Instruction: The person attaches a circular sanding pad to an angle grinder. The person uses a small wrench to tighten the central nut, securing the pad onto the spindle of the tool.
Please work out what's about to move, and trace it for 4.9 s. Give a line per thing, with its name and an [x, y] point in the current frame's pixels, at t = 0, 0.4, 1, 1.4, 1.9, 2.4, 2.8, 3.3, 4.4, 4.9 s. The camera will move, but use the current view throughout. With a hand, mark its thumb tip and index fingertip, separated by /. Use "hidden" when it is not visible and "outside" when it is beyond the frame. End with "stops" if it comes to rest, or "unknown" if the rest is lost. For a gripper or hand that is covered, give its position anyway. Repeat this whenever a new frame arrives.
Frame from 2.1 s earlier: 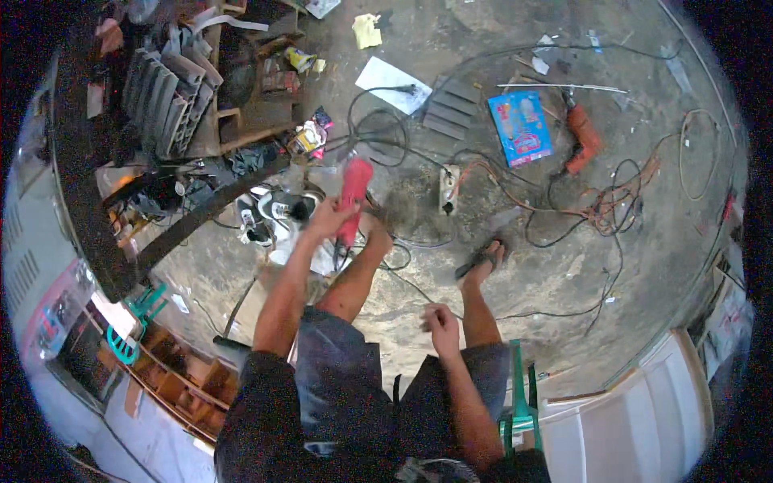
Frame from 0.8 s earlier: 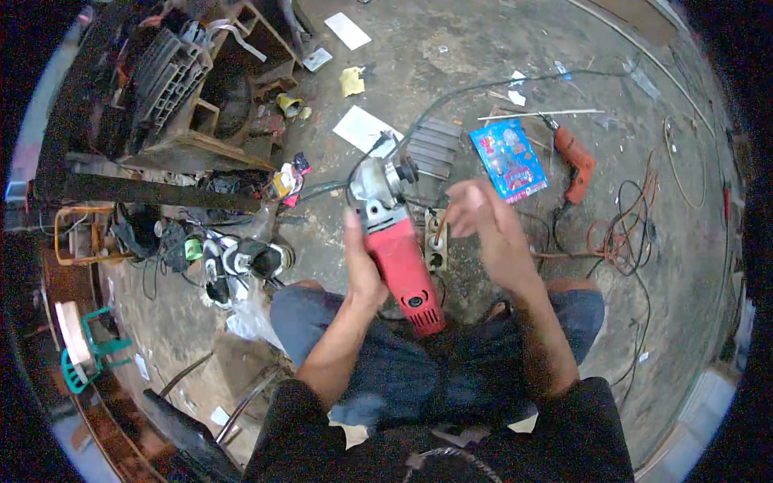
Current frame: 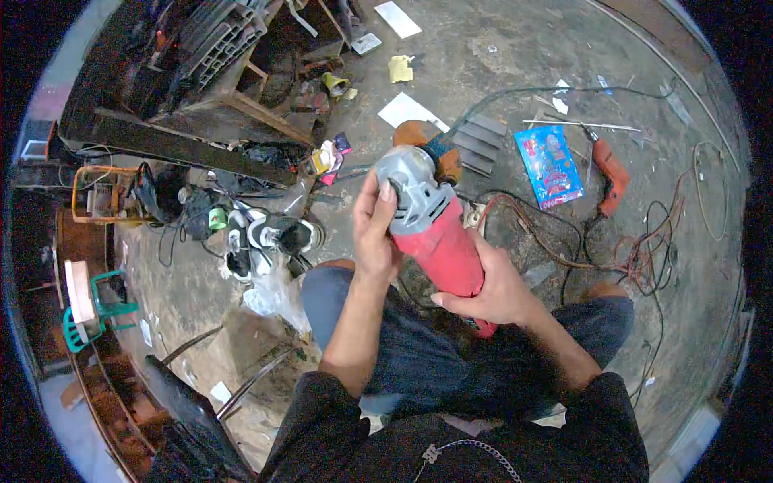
red angle grinder with disc: [437, 242] [423, 241] [447, 291] [483, 326] [467, 351] [461, 359] [455, 361] [458, 360] [446, 357] [446, 366]
left hand: [389, 181]/[397, 155] [368, 192]/[380, 157] [398, 239]/[424, 192] [467, 284]/[474, 246] [462, 318]/[470, 272] [447, 332]/[455, 285] [439, 335]/[444, 289] [449, 344]/[453, 297] [430, 345]/[436, 298] [431, 353]/[439, 303]
right hand: [443, 295]/[452, 232] [432, 300]/[443, 238] [532, 209]/[495, 181] [498, 222]/[481, 234] [480, 247]/[462, 262] [469, 276]/[455, 282] [473, 273]/[448, 282] [470, 273]/[447, 299] [455, 295]/[452, 315] [457, 267]/[447, 309]

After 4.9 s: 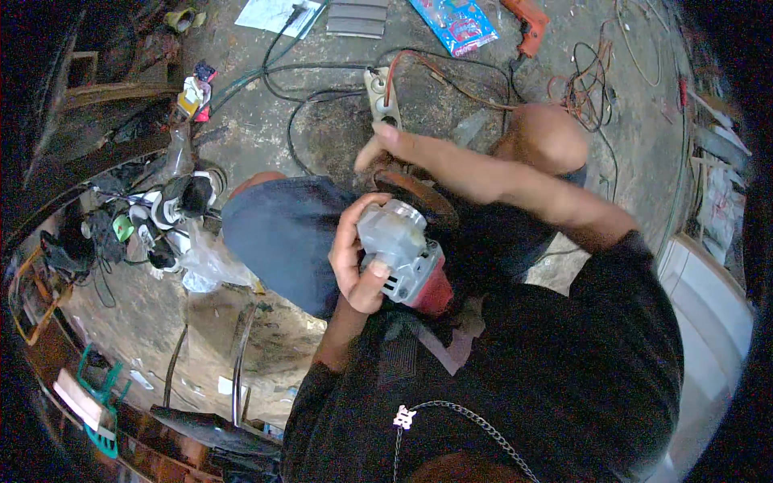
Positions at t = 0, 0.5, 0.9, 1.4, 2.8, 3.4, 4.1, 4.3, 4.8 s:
red angle grinder with disc: [411, 263] [409, 250] [416, 242] [426, 246] [401, 249] [417, 256] [423, 256] [426, 259] [434, 273]
left hand: [387, 255]/[369, 189] [395, 236]/[375, 178] [415, 232]/[393, 175] [422, 232]/[399, 180] [391, 237]/[387, 197] [401, 244]/[392, 196] [414, 259]/[399, 199] [422, 259]/[400, 199] [432, 286]/[410, 219]
right hand: [375, 136]/[382, 193] [374, 157]/[381, 185] [381, 142]/[387, 190] [390, 155]/[398, 180] [418, 146]/[374, 176] [402, 120]/[371, 181] [387, 169]/[398, 222] [360, 160]/[385, 232] [401, 205]/[406, 231]

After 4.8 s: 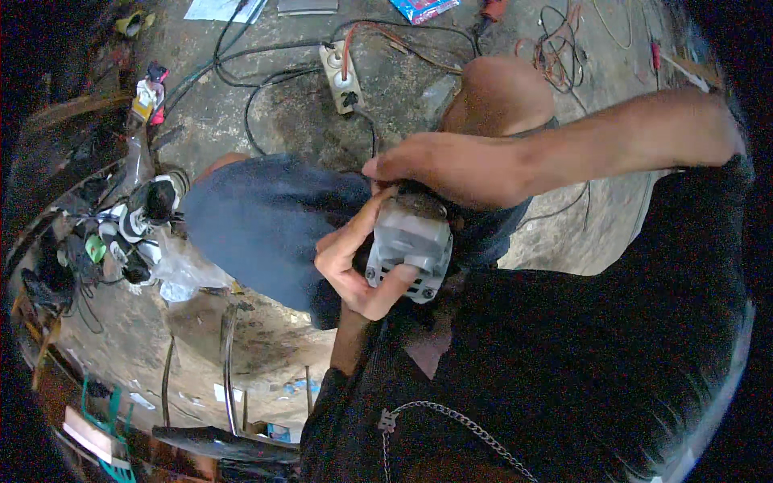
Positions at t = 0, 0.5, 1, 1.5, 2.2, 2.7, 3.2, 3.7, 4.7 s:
red angle grinder with disc: [411, 248] [409, 243] [394, 239] [386, 269] [366, 271] [432, 229] [426, 224] [436, 240] [401, 219]
left hand: [409, 262]/[377, 191] [417, 249]/[385, 182] [388, 256]/[358, 188] [346, 289]/[363, 222] [326, 246]/[335, 184] [406, 225]/[381, 145] [388, 215]/[373, 146] [423, 222]/[423, 158] [392, 192]/[344, 178]
right hand: [365, 176]/[375, 205] [418, 163]/[415, 159] [411, 186]/[372, 157] [375, 192]/[400, 201] [398, 121]/[360, 154] [378, 73]/[414, 132] [364, 80]/[424, 128] [485, 120]/[467, 153] [379, 121]/[397, 123]

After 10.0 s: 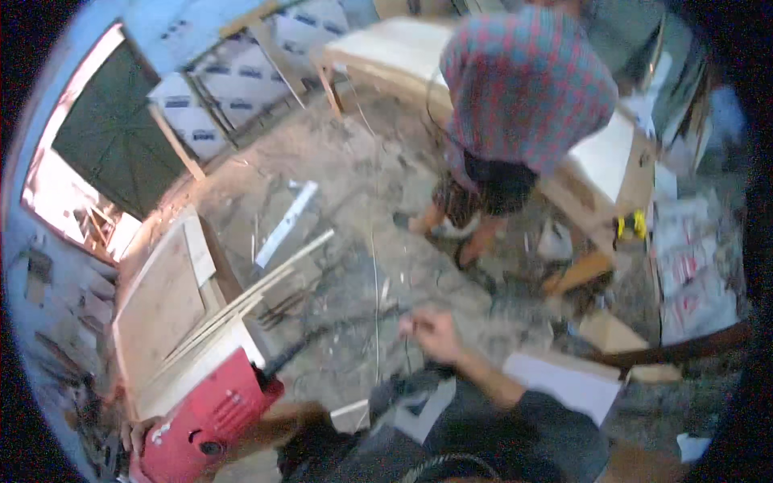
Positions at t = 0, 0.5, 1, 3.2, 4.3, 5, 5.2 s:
red angle grinder with disc: [203, 425] [271, 71] [304, 64] [450, 2] stops
left hand: [146, 478]/[117, 449] [146, 248]/[144, 214] [283, 91]/[303, 80] [445, 91]/[442, 98] [451, 90]/[450, 90] [449, 95]/[449, 98] [448, 96]/[449, 99]
right hand: [406, 324]/[404, 321] [400, 196]/[398, 195] [385, 175]/[382, 179] [346, 225]/[345, 235] [369, 237]/[368, 242] [376, 213]/[375, 218] [380, 197]/[379, 196]

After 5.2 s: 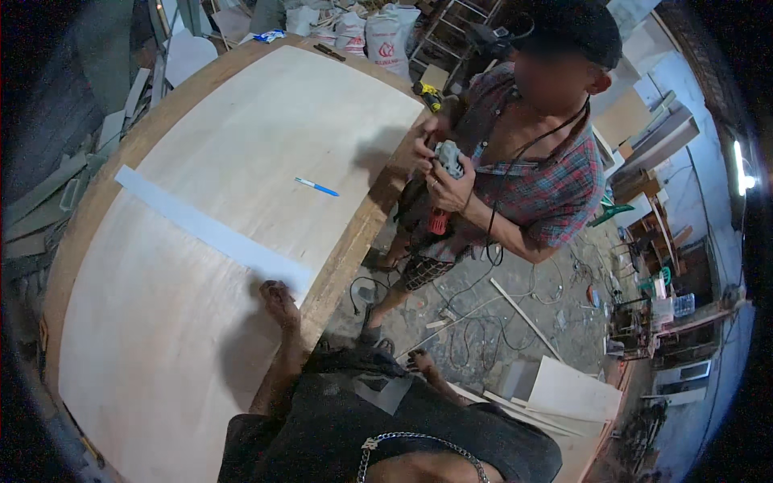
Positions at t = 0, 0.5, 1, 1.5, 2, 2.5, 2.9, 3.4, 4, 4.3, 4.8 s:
red angle grinder with disc: [447, 171] [447, 171] [447, 171] [447, 171] [506, 325] [516, 330] [515, 333] [584, 321] [615, 231] [635, 216] [653, 223]
left hand: [274, 283]/[274, 283] [281, 282]/[279, 282] [280, 279]/[278, 280] [297, 288]/[299, 300] [417, 319]/[441, 289] [412, 347]/[433, 340] [424, 347]/[440, 339] [500, 302]/[500, 331] [549, 241]/[554, 271] [561, 234]/[564, 262] [607, 219]/[609, 240]
right hand: [416, 345]/[407, 349] [422, 352]/[413, 355] [413, 351]/[409, 352] [417, 321]/[420, 315] [424, 352]/[471, 345] [424, 353]/[462, 359] [463, 353]/[462, 353] [521, 325]/[535, 334] [573, 268]/[587, 267] [584, 249]/[591, 250] [622, 232]/[628, 230]

